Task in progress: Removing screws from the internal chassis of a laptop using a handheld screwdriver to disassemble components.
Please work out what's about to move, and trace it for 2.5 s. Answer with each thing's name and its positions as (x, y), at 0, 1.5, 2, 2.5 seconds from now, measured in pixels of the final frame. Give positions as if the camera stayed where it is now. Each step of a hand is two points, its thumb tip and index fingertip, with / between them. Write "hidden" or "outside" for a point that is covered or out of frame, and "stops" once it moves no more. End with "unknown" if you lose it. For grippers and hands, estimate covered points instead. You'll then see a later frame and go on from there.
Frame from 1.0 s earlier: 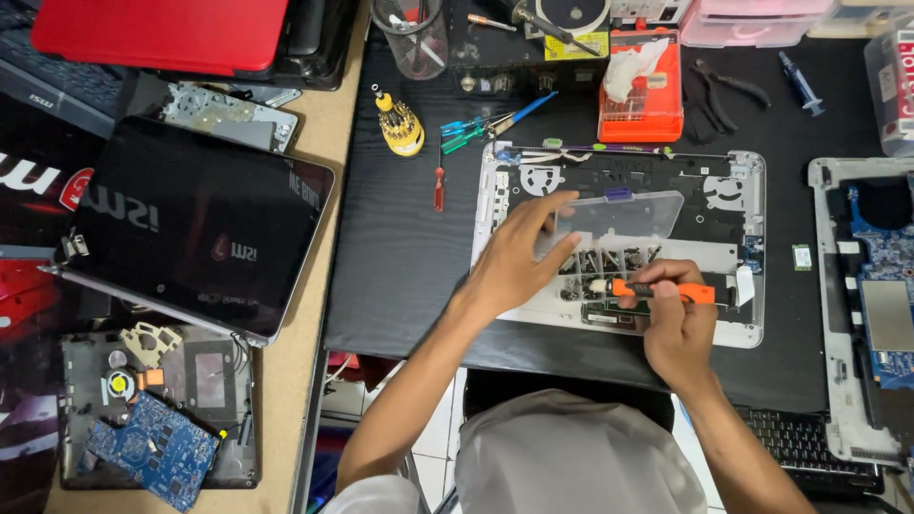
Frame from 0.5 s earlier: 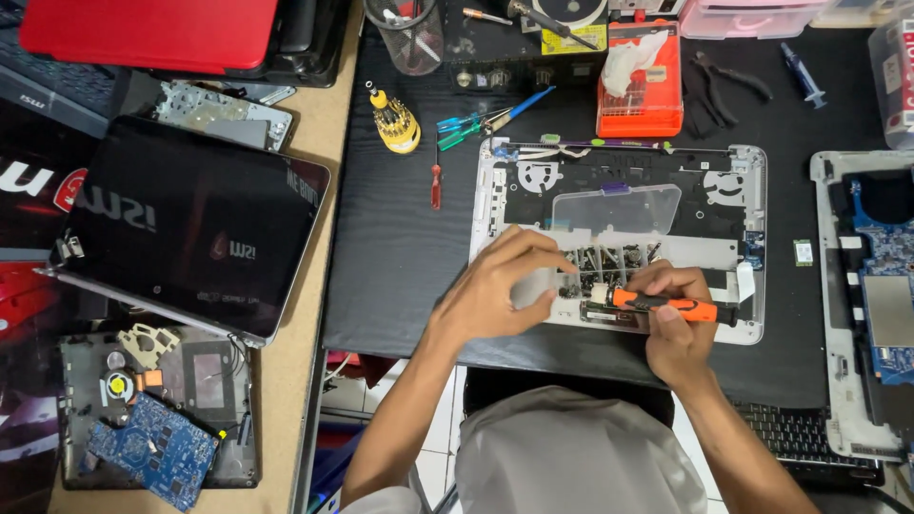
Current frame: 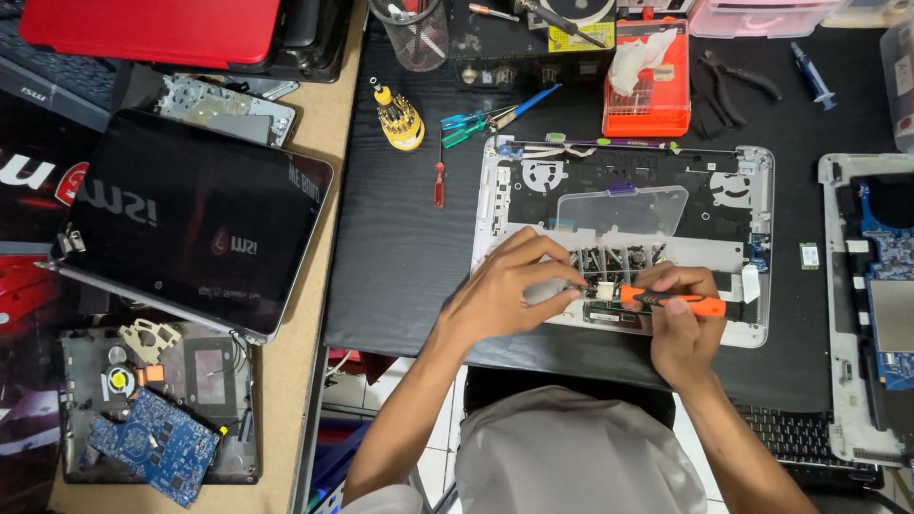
left hand: (578, 291)/(581, 284) (569, 273)/(575, 270) (575, 293)/(579, 273) (572, 277)/(575, 273)
right hand: (671, 296)/(659, 292) (688, 286)/(668, 283) (675, 286)/(659, 287) (671, 285)/(655, 281)

